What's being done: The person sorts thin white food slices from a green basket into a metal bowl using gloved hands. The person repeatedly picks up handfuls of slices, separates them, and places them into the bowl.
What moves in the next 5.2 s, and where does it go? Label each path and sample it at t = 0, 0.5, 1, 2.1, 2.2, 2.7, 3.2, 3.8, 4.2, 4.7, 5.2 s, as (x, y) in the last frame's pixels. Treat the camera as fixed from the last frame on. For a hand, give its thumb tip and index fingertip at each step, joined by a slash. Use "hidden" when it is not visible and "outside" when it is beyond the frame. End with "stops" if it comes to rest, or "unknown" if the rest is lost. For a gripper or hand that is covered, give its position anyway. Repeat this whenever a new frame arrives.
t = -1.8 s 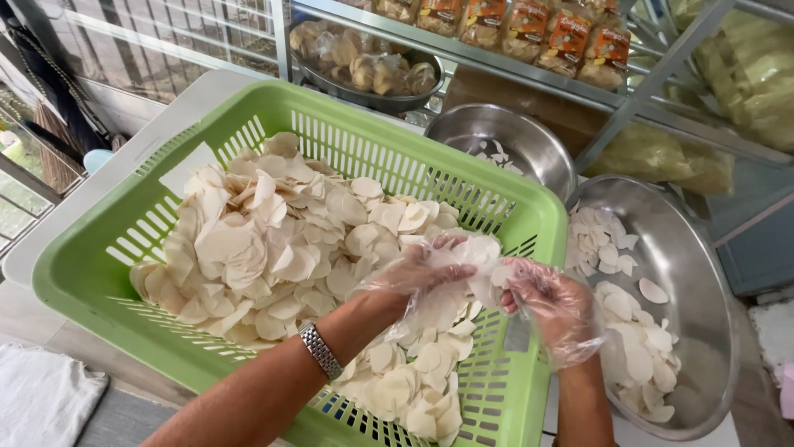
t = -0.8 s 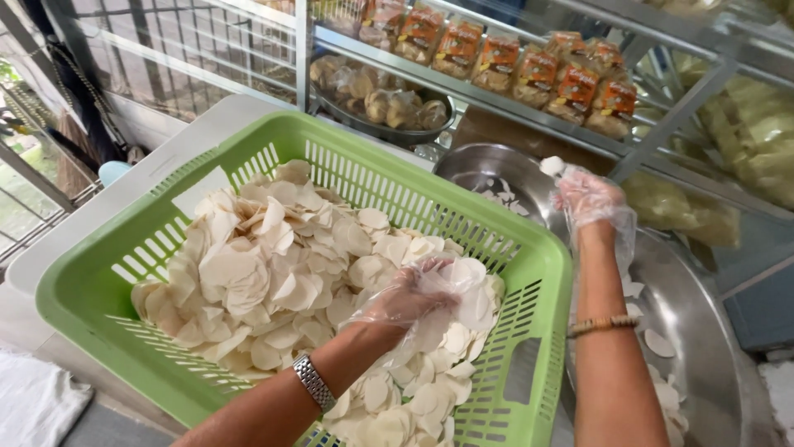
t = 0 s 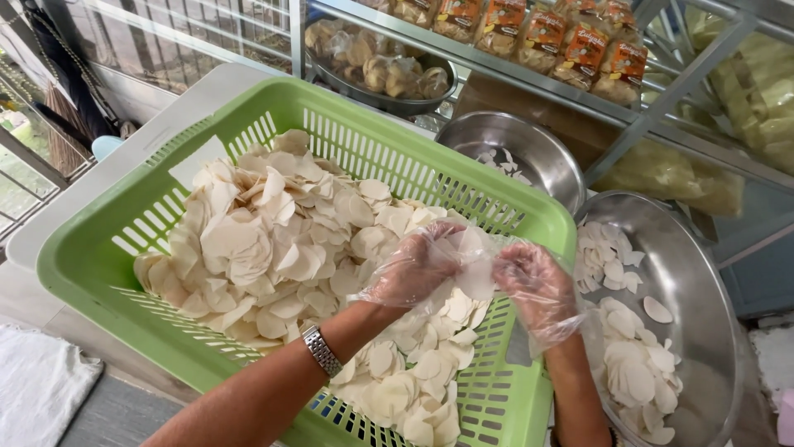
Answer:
handful of white slices: (462, 257) (447, 239) (475, 249) (481, 292) (481, 295) (475, 295) (474, 304) (477, 308) (471, 312) (477, 310) (477, 308)
small white slice piece: (491, 264) (546, 136) hidden hidden hidden hidden hidden hidden hidden hidden hidden
left hand: (468, 270)/(468, 236) (453, 253)/(446, 215) (486, 266)/(480, 228) (490, 256)/(505, 263) (461, 251)/(476, 262) (466, 218)/(508, 263) (466, 236)/(499, 275) (491, 270)/(495, 280) (497, 288)/(489, 285) (505, 291)/(499, 291) (499, 286)/(490, 284)
right hand: (520, 253)/(517, 249) (564, 131)/(558, 127) (537, 259)/(520, 247) (608, 333)/(614, 326) (562, 315)/(573, 299) (479, 326)/(495, 285) (523, 306)/(527, 296) (537, 287)/(557, 272) (515, 289)/(534, 278) (519, 290)/(529, 300) (519, 288)/(527, 289)

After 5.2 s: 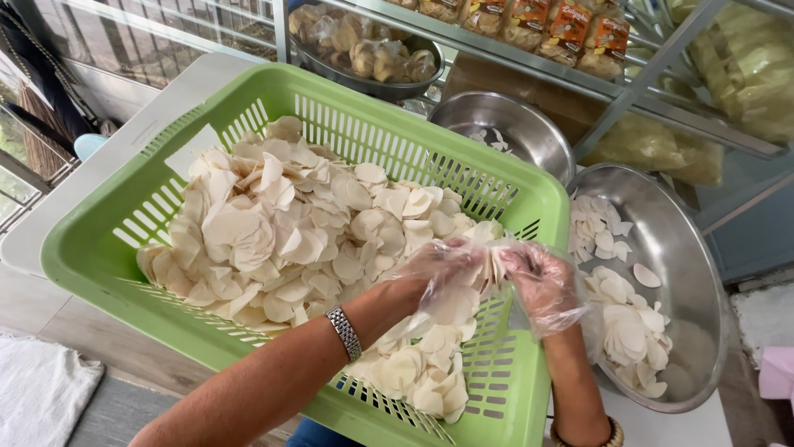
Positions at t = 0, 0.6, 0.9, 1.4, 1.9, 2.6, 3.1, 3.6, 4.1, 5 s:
handful of white slices: (462, 278) (464, 267) (461, 264) (461, 264) (453, 274) (451, 274) (448, 278) (454, 283) (453, 276) (444, 286)
thin white slice: (495, 263) (522, 261) (628, 242) (691, 337) hidden hidden hidden hidden hidden hidden
left hand: (481, 256)/(473, 255) (477, 270)/(472, 255) (470, 260)/(450, 234) (471, 258)/(448, 231) (466, 264)/(458, 240) (466, 259)/(470, 246) (463, 254)/(474, 257) (468, 245)/(472, 244) (465, 250)/(472, 244) (464, 265)/(469, 240)
right hand: (502, 259)/(510, 260) (539, 244)/(544, 248) (639, 249)/(655, 223) (708, 323)/(708, 330) (534, 300)/(536, 278) (619, 296)/(623, 288) (608, 311)/(638, 308) (465, 276)/(477, 264) (570, 253)/(587, 232) (492, 270)/(501, 256)

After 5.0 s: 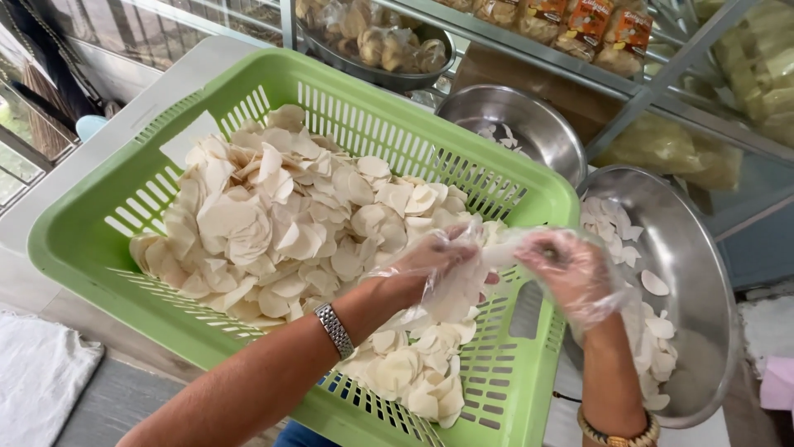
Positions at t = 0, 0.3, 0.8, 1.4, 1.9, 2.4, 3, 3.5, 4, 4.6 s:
handful of white slices: (459, 276) (455, 273) (460, 269) (461, 280) (471, 273) (468, 275) (463, 271) (470, 256) (465, 263) (468, 271)
thin white slice: (501, 253) (566, 252) hidden hidden hidden hidden hidden hidden hidden hidden
thin white slice: hidden hidden hidden hidden hidden hidden (481, 244) (626, 284) hidden hidden
left hand: (480, 255)/(486, 231) (468, 233)/(473, 237) (479, 251)/(487, 241) (442, 202)/(485, 245) (446, 196)/(476, 236) (446, 202)/(475, 236) (441, 196)/(468, 227) (478, 255)/(476, 231) (470, 226)/(472, 232) (463, 207)/(481, 226)
right hand: (510, 261)/(519, 247) (601, 262)/(598, 247) (679, 334)/(681, 334) (467, 274)/(470, 235) (469, 281)/(470, 245) (470, 275)/(474, 257) (487, 265)/(493, 251) (737, 318)/(678, 283) (636, 279)/(618, 277) (475, 278)/(477, 259)

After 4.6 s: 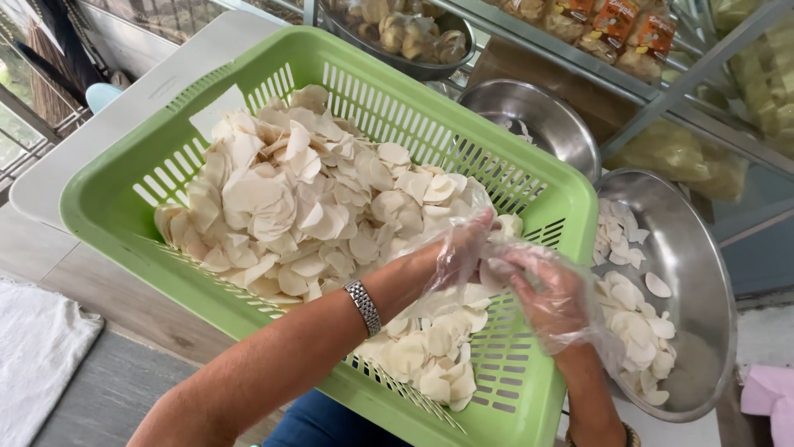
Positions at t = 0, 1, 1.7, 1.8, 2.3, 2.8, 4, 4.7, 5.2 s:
left hand: (490, 204)/(503, 224) (499, 242)/(502, 244) (482, 191)/(516, 246) (482, 191)/(519, 250) (487, 182)/(516, 234) (465, 218)/(474, 226) (466, 214)/(459, 204) (465, 207)/(455, 208) (459, 203)/(455, 208)
right hand: (499, 275)/(504, 257) (540, 302)/(547, 271) (657, 308)/(665, 302) (628, 298)/(639, 291) (500, 247)/(504, 234) (596, 133)/(602, 131) (477, 291)/(498, 263) (482, 232)/(472, 222) (452, 259)/(446, 233)

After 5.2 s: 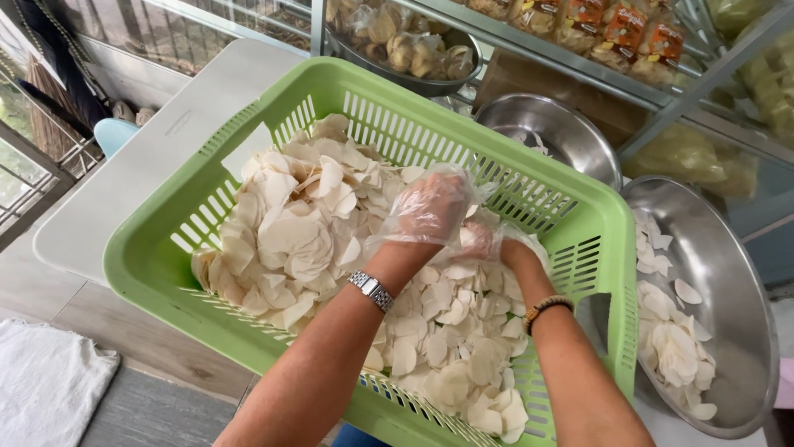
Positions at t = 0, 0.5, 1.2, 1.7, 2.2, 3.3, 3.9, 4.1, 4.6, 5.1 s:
handful of white slices: hidden (456, 265) (509, 201) (473, 228) (478, 239) (492, 246) (498, 258) (498, 262) (504, 266) (506, 273)
thin white slice: hidden hidden hidden (514, 252) (526, 263) hidden hidden hidden hidden hidden
thin white slice: hidden hidden hidden hidden hidden hidden (515, 237) (532, 228) (657, 285) hidden
left hand: (462, 199)/(457, 205) (447, 188)/(441, 193) (452, 168)/(485, 181) (449, 187)/(510, 186) (472, 196)/(513, 206) (479, 204)/(520, 211) (504, 210)/(534, 230) (502, 218)/(531, 238) (520, 234)/(532, 237) (521, 238)/(542, 249)
right hand: (457, 256)/(449, 231) (463, 270)/(458, 236) (498, 236)/(505, 164) (556, 198)/(558, 194) (618, 308)/(586, 245) (562, 251)/(563, 231) (524, 253)/(535, 224) (553, 245)/(559, 222) (670, 291)/(687, 272) (754, 342)/(724, 325)

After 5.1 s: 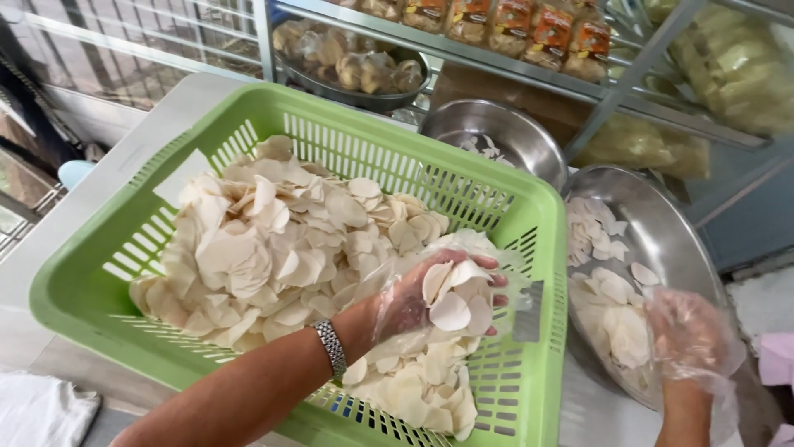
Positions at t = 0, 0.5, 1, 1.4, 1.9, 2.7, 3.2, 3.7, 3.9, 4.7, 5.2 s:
thin white slice: hidden (484, 270) (599, 293) (608, 285) hidden hidden hidden hidden hidden hidden hidden
small white slice piece: hidden hidden hidden hidden hidden hidden hidden (504, 219) (562, 132) hidden hidden
thin white slice: hidden hidden hidden hidden hidden hidden hidden (485, 257) (481, 251) (491, 263) (504, 272)
left hand: (468, 258)/(490, 267) (470, 256)/(501, 279) (461, 253)/(495, 266) (467, 264)/(494, 277) (466, 251)/(492, 263) (468, 251)/(485, 274) (468, 253)/(484, 278) (460, 240)/(491, 257) (456, 233)/(486, 247) (478, 250)/(498, 261) (485, 252)/(506, 258)
right hand: (720, 343)/(688, 327) (505, 280)/(498, 269) (604, 293)/(608, 281) (620, 284)/(624, 279) (488, 265)/(502, 260) (481, 274)/(483, 261) (483, 267)/(482, 256) (503, 230)/(512, 217) (566, 143)/(575, 135) (524, 276)/(508, 261) (509, 263)/(515, 242)

